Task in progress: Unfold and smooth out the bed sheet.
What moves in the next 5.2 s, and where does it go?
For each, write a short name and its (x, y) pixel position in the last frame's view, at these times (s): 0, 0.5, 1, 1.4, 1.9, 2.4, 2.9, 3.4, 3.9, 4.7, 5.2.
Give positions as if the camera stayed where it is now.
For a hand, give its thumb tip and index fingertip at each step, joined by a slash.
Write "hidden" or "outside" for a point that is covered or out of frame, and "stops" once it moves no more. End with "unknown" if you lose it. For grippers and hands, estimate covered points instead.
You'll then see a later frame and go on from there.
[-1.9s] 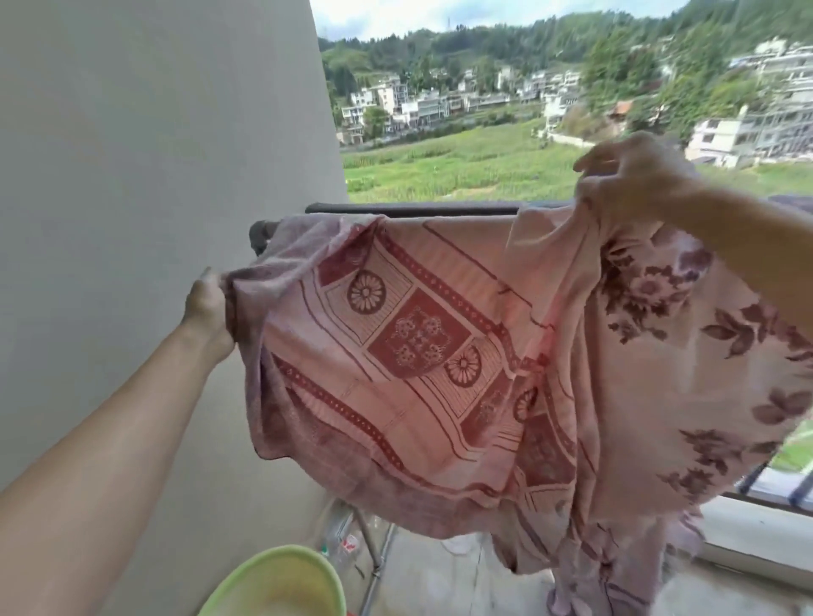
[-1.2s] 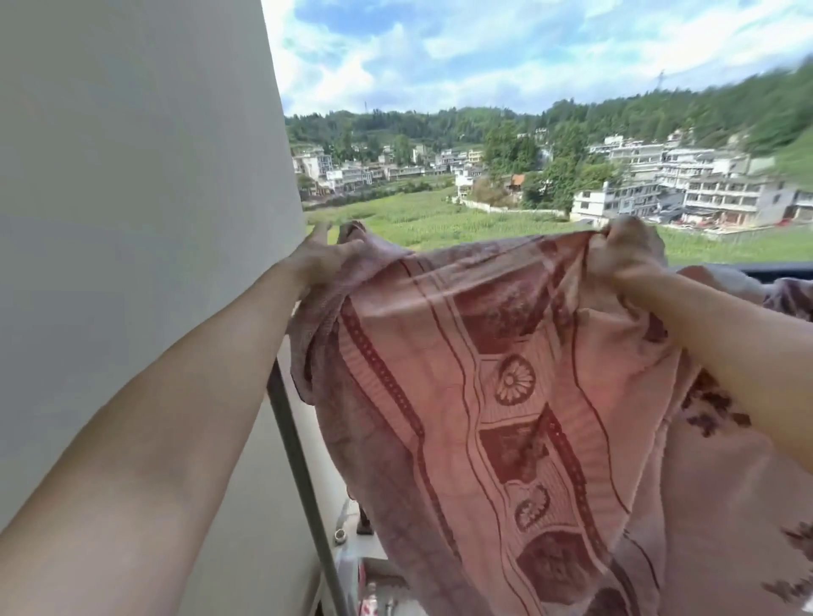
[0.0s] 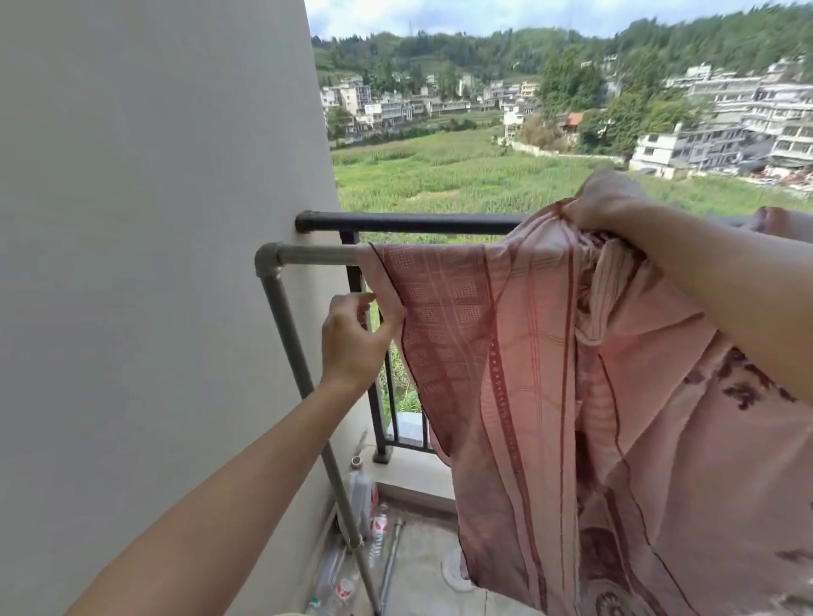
pink floral bed sheet: (610, 406) (603, 400) (620, 417) (600, 410) (573, 394) (572, 427) (610, 428) (603, 413) (598, 417) (713, 411) (760, 421)
left hand: (401, 304)/(381, 301) (301, 178)/(302, 207) (341, 227)/(337, 246) (377, 286)/(339, 284) (287, 176)/(283, 195) (319, 230)/(289, 209) (407, 258)/(400, 281) (327, 162)/(318, 164) (349, 231)/(344, 231) (550, 211)/(513, 252) outside/(799, 226)
right hand: (567, 209)/(579, 218) (532, 270)/(522, 253) (553, 226)/(566, 224) (516, 248)/(523, 249) (534, 159)/(539, 161) (476, 247)/(473, 240) (577, 196)/(585, 209) (557, 173)/(556, 185) (522, 228)/(555, 261) outside outside

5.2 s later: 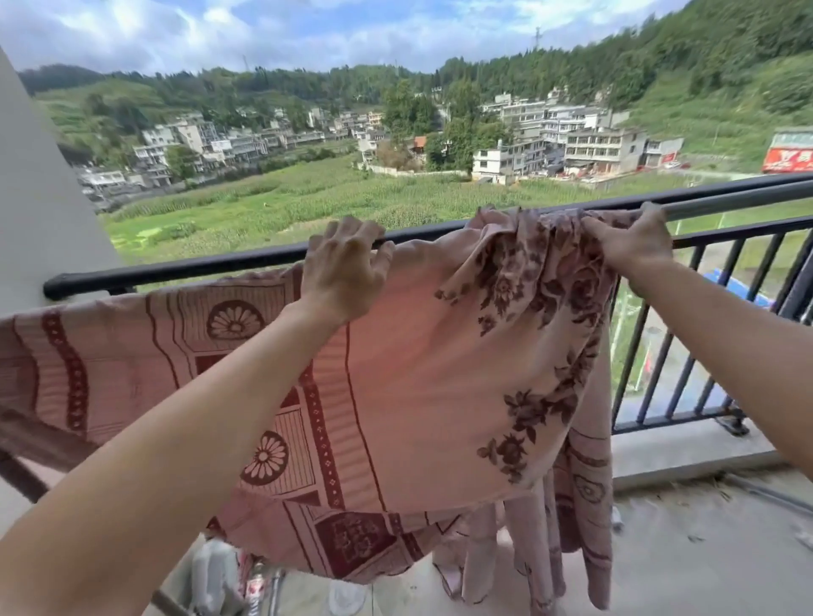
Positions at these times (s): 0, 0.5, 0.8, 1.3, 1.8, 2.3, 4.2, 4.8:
pink floral bed sheet: (406, 381) (462, 371) (452, 373) (519, 386) (578, 348) (574, 311) (520, 318) (569, 408)
left hand: (388, 244)/(379, 235) (437, 252)/(412, 258) (433, 254)/(409, 263) (648, 218)/(602, 212) (590, 179)/(601, 190) (548, 38)/(578, 76) (486, 70)/(488, 88) (707, 279)/(613, 221)
right hand: (576, 218)/(621, 220) (701, 130)/(697, 133) (579, 324)/(580, 320) (705, 190)/(696, 190) (658, 205)/(650, 209) (608, 114)/(625, 125) (697, 172)/(703, 191) (642, 173)/(655, 187)

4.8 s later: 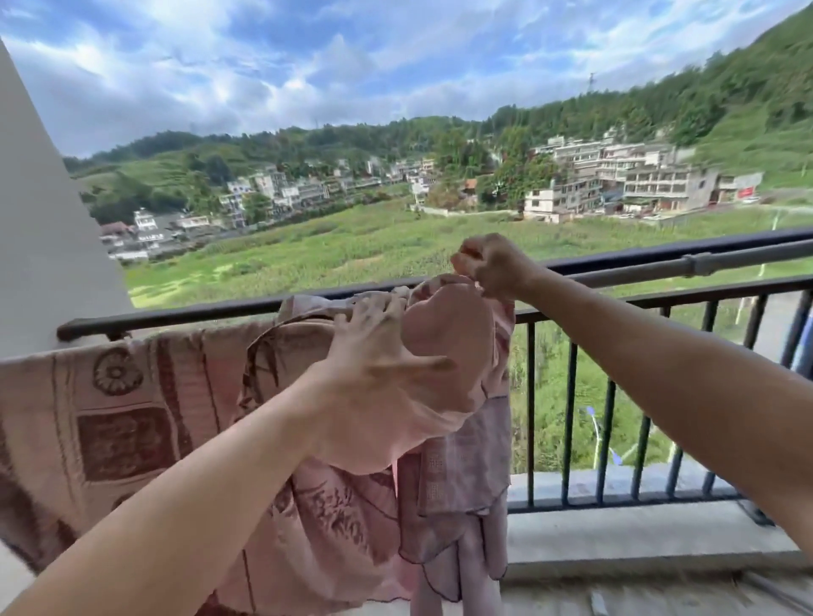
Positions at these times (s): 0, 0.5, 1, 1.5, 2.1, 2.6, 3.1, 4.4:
pink floral bed sheet: (330, 483) (370, 403) (386, 327) (435, 382) (435, 353) (454, 321) (580, 387) (690, 388)
left hand: (458, 370)/(414, 306) (322, 148)/(336, 142) (353, 140)/(355, 165) (520, 272)/(491, 258) (458, 134)/(476, 132) unknown
right hand: (453, 261)/(461, 275) (471, 289)/(470, 295) (601, 5)/(587, 26) (598, 168)/(598, 174) (554, 249)/(564, 242) outside (794, 312)/(804, 315) outside

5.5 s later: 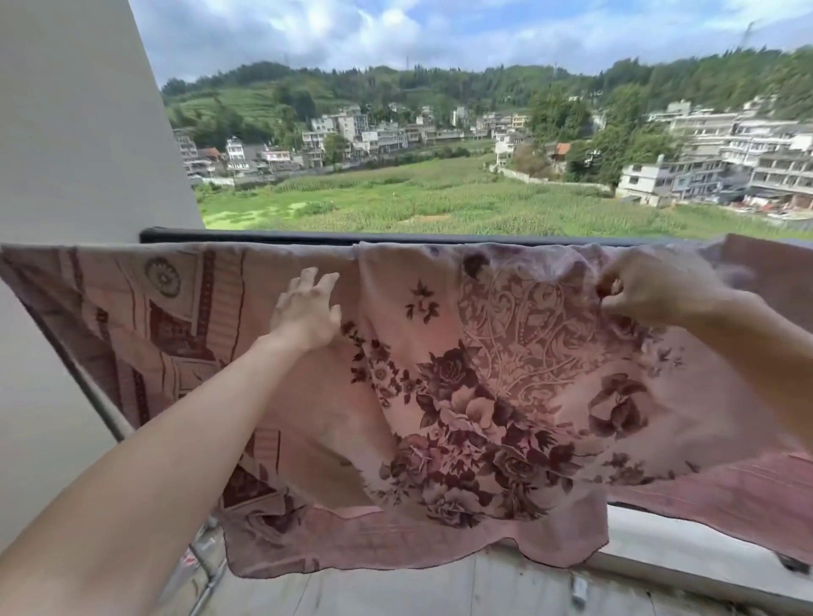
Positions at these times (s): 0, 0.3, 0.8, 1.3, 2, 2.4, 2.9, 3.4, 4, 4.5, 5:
pink floral bed sheet: (432, 394) (386, 379) (284, 362) (193, 357) (120, 377) (127, 386) (145, 378) (146, 366) (183, 351) (347, 367) (487, 362)
left hand: (336, 304)/(332, 271) (218, 318)/(210, 296) (76, 355)/(57, 353) (64, 316)/(70, 320) outside outside (10, 267)/(15, 278) outside (179, 253)/(190, 237) (377, 271)/(387, 247) (565, 275)/(573, 249)
right hand: (598, 302)/(606, 306) (362, 262)/(367, 251) (164, 267)/(169, 244) (106, 244)/(116, 243) (102, 231)/(121, 235) (100, 234)/(114, 235) (112, 254)/(128, 241) (102, 241)/(121, 251) (302, 297)/(332, 283) (518, 349)/(556, 341) (790, 404)/outside

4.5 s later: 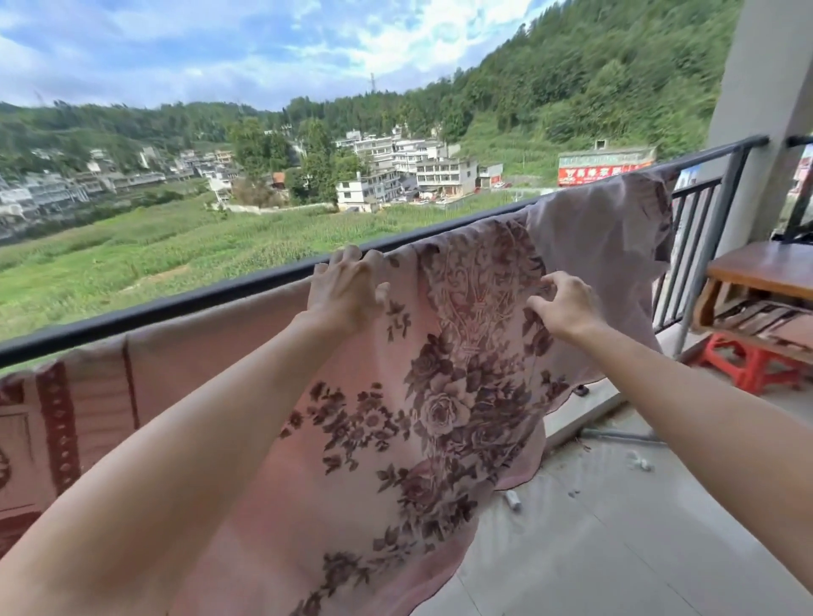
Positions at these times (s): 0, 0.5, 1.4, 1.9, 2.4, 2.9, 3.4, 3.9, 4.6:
pink floral bed sheet: (394, 394) (491, 326) (555, 260) (580, 226) (502, 303) (533, 260) (496, 268) (520, 315) (450, 353)
left hand: (388, 282)/(376, 258) (518, 235)/(509, 216) (671, 257)/(640, 223) unknown
right hand: (528, 297)/(540, 281) (640, 267)/(654, 257) (662, 182)/(662, 186) (620, 96)/(610, 89) (552, 218)/(530, 209) (558, 59)/(559, 63) (539, 191)/(539, 199) (618, 184)/(622, 197) (551, 204)/(561, 217)

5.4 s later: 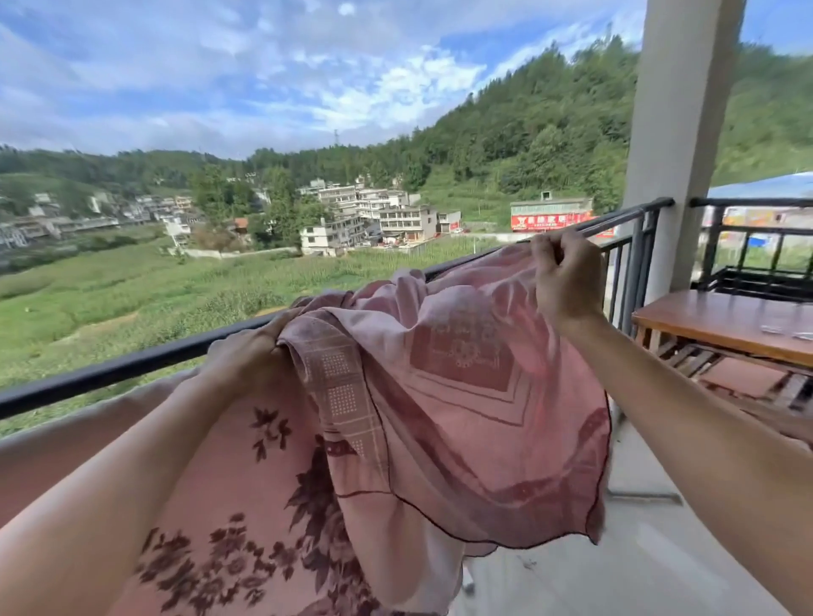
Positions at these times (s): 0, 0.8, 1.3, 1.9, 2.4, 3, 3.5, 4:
pink floral bed sheet: (356, 432) (269, 434) (243, 485) (233, 465) (236, 478) (82, 610) outside outside
left hand: (305, 342)/(306, 305) (49, 259)/(90, 255) (242, 267)/(263, 262) (197, 278)/(191, 288) (73, 314)/(66, 328) (13, 396)/outside outside outside
right hand: (535, 239)/(534, 258) (400, 211)/(436, 248) (335, 423)/(352, 437) (370, 469)/(368, 457) (400, 288)/(430, 321) (356, 519)/(373, 475) (279, 434)/(286, 462) (127, 426)/(120, 440)

